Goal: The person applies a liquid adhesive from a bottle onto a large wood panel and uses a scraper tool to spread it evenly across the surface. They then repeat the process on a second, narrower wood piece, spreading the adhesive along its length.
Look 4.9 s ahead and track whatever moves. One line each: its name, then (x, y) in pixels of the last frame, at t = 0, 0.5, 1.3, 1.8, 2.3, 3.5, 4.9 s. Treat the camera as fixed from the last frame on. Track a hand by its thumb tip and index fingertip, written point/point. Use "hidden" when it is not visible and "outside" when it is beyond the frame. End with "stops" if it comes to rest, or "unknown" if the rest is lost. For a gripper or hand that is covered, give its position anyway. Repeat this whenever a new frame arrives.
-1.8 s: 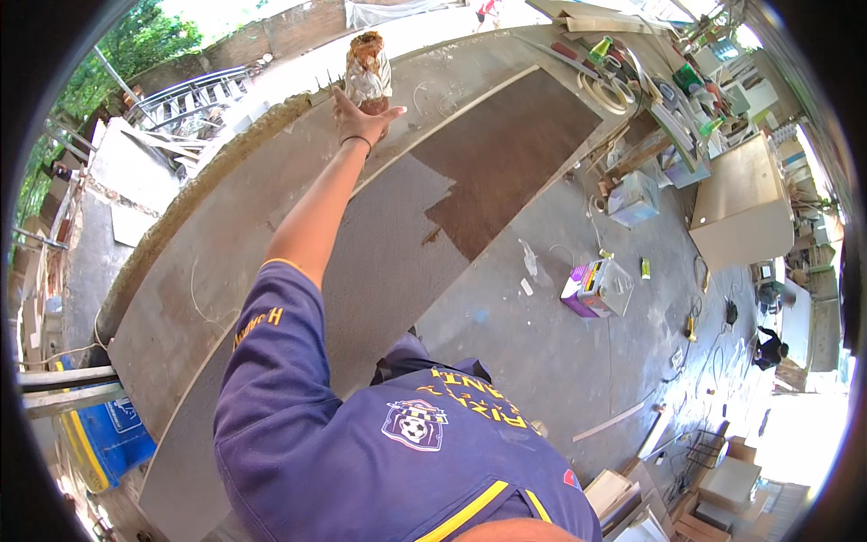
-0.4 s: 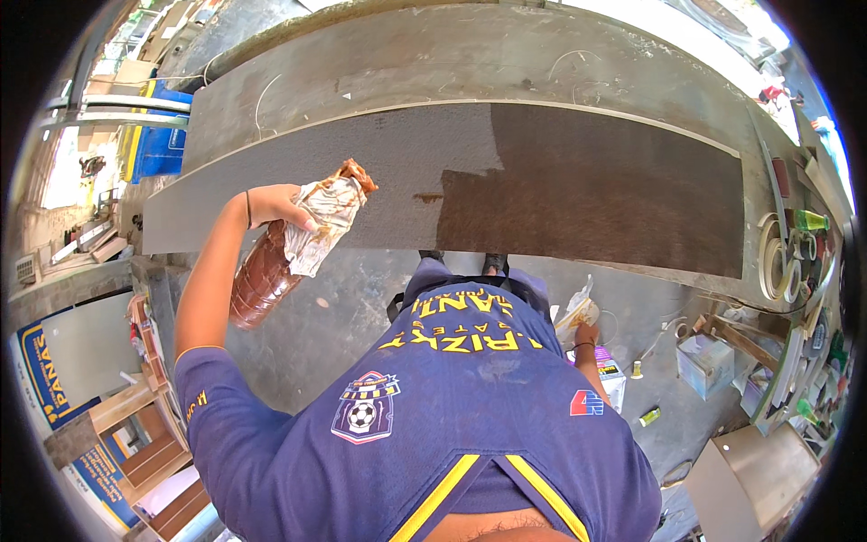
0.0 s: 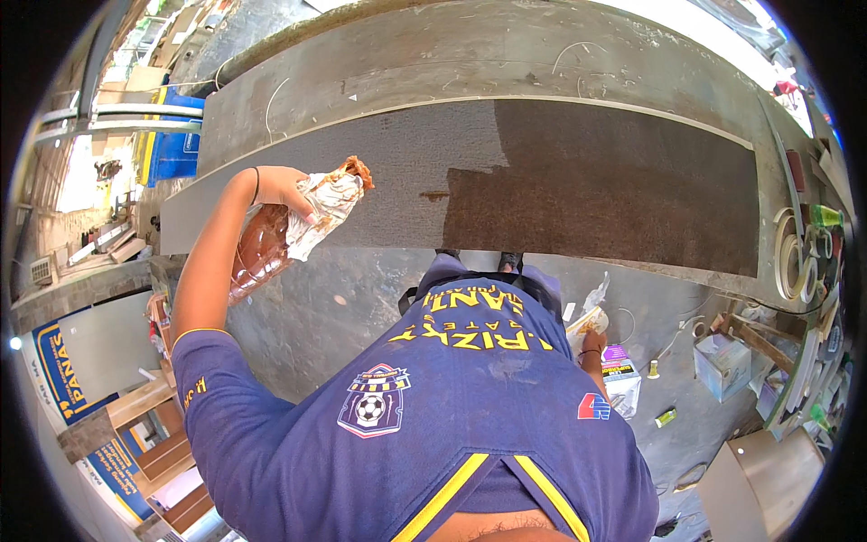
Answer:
plastic adhesive bottle wrapped in white cloth: (294, 228) (305, 192) (214, 249) (231, 233) (217, 200) (261, 82) (283, 115)
white plastic scraper: (587, 325) (583, 330) (606, 329) (701, 313) (459, 102) (390, 183) (413, 171)
left hand: (308, 222)/(310, 206) (311, 191)/(319, 163) (216, 228)/(219, 222) (241, 216)/(242, 181) (233, 210)/(222, 164) (278, 79)/(256, 71) (330, 231)/(335, 245)
right hand: (588, 328)/(591, 323) (585, 334)/(588, 331) (602, 329)/(608, 325) (701, 312)/(710, 318) (465, 122)/(468, 101) (414, 199)/(400, 185) (431, 184)/(417, 182)

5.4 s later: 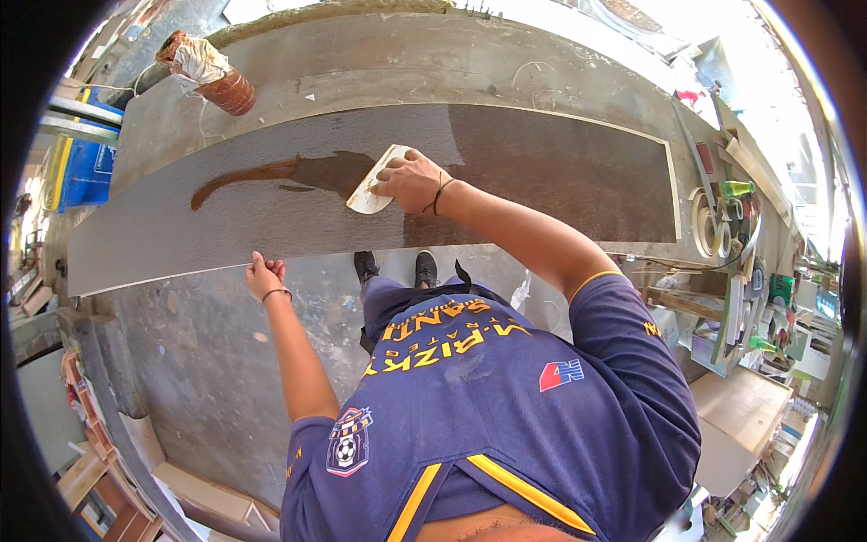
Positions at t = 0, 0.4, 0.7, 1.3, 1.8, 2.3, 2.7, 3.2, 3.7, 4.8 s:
white plastic scraper: (378, 180) (374, 177) (390, 173) (402, 174) (350, 242) (317, 220) (302, 277) (271, 272) (241, 274) hidden
left hand: (255, 251)/(263, 260) (254, 248)/(262, 260) (257, 249)/(265, 263) (256, 253)/(265, 263) (260, 253)/(270, 263) (267, 251)/(275, 261) (235, 254)/(241, 267) (230, 253)/(237, 263) (203, 259)/(210, 265) (192, 264)/(196, 272)
right hand: (394, 193)/(378, 193) (388, 188)/(377, 191) (417, 180)/(394, 183) (425, 187)/(415, 178) (385, 245)/(380, 239) (345, 216)/(345, 210) (325, 272)/(323, 265) (296, 284)/(287, 276) (261, 269)/(261, 263) (215, 271)/(215, 269)

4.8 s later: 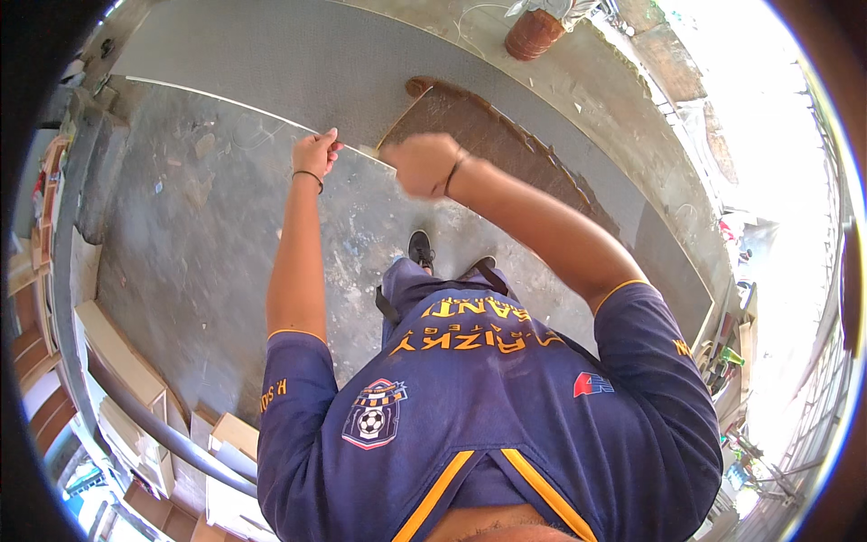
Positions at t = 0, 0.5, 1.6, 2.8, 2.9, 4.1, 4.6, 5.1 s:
white plastic scraper: hidden (452, 176) (562, 150) (635, 238) (637, 229) (626, 232) (618, 241) (599, 154)
left hand: (336, 129)/(332, 140) (326, 127)/(322, 139) (315, 130)/(306, 141) (316, 134)/(309, 146) (316, 134)/(309, 146) (320, 134)/(316, 144) stops
right hand: (411, 171)/(401, 165) (471, 208)/(468, 195) (579, 181)/(569, 162) (645, 223)/(644, 228) (649, 214)/(647, 219) (629, 213)/(638, 214) (622, 218)/(639, 213) (599, 142)/(601, 150)

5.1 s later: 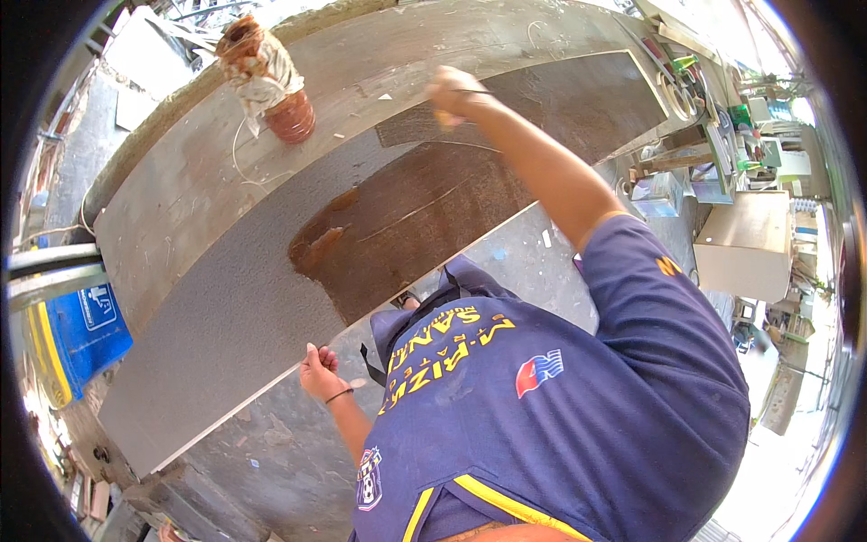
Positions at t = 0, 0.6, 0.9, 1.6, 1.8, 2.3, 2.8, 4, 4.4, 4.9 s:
white plastic scraper: (443, 102) (333, 161) (370, 218) (449, 162) (560, 102) (464, 154) (463, 131) (377, 181) (296, 187) (228, 206)
left hand: (307, 347)/(316, 354) (310, 343)/(320, 349) (312, 340)/(323, 346) (304, 346)/(312, 353) (302, 346)/(310, 353) (297, 352)/(304, 356) (307, 350)/(313, 354) (266, 381)/(283, 389) (260, 384)/(279, 392) (255, 382)/(276, 393)
right hand: (431, 97)/(439, 96) (333, 159)/(336, 153) (381, 235)/(370, 210) (477, 182)/(465, 166) (557, 115)/(553, 107) (492, 158)/(468, 158) (465, 155)/(468, 153) (355, 173)/(365, 166) (292, 191)/(297, 182) (230, 221)/(237, 214)

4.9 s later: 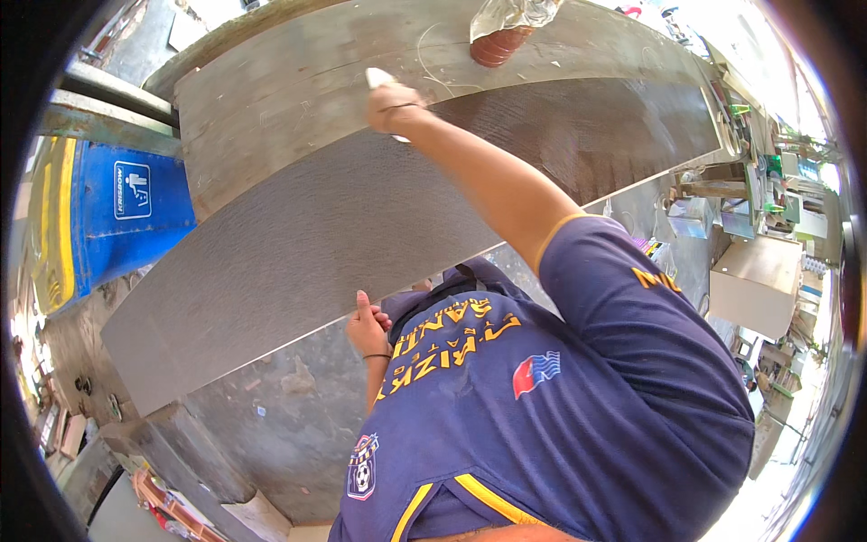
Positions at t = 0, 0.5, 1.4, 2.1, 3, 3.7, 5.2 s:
white plastic scraper: (385, 98) (417, 124) (274, 161) (249, 201) (366, 189) (487, 161) (428, 184)
left hand: (356, 295)/(374, 312) (321, 312)/(339, 324) (322, 304)/(340, 319) (328, 301)/(344, 315) (317, 305)/(332, 320) (314, 301)/(322, 316) (325, 299)/(329, 304)
right hand: (385, 112)/(389, 110) (405, 144)/(412, 140) (277, 172)/(286, 165) (254, 211)/(257, 194) (392, 176)/(365, 196) (524, 164)/(488, 157) (478, 201)/(444, 190)

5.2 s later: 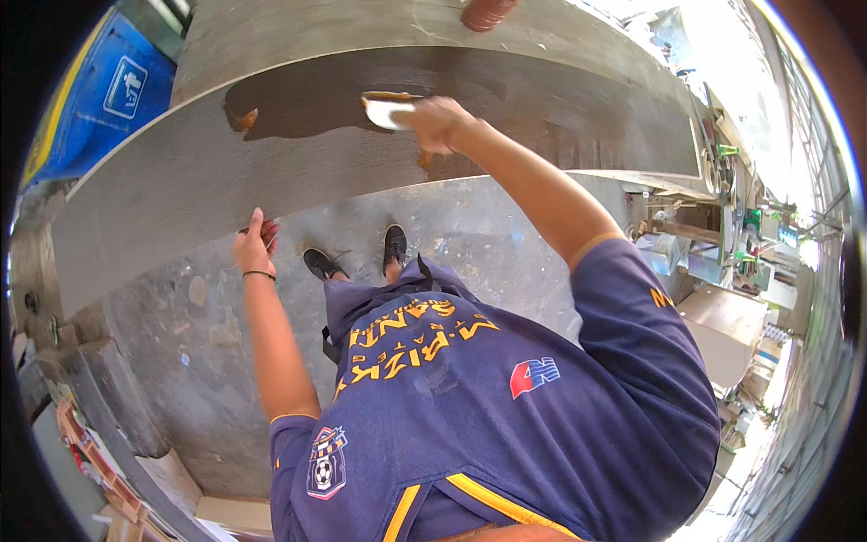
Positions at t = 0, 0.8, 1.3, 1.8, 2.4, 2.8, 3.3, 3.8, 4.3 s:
white plastic scraper: (389, 112) (327, 199) (292, 233) (259, 240) (212, 294) (573, 139) (441, 83) (386, 105) (214, 135)
left hand: (258, 209)/(261, 219) (192, 236)/(202, 243) (182, 243)/(191, 247) (170, 248)/(178, 254) (160, 260)/(165, 262) (161, 256)/(165, 260) (167, 259)/(172, 263) (171, 253)/(175, 261) (173, 248)/(182, 258)
right hand: (433, 138)/(403, 124) (376, 205)/(338, 187) (331, 221)/(297, 207) (287, 234)/(260, 221) (244, 304)/(236, 291) (572, 128)/(574, 131) (441, 108)/(443, 114) (416, 117)/(404, 108) (236, 149)/(238, 144)

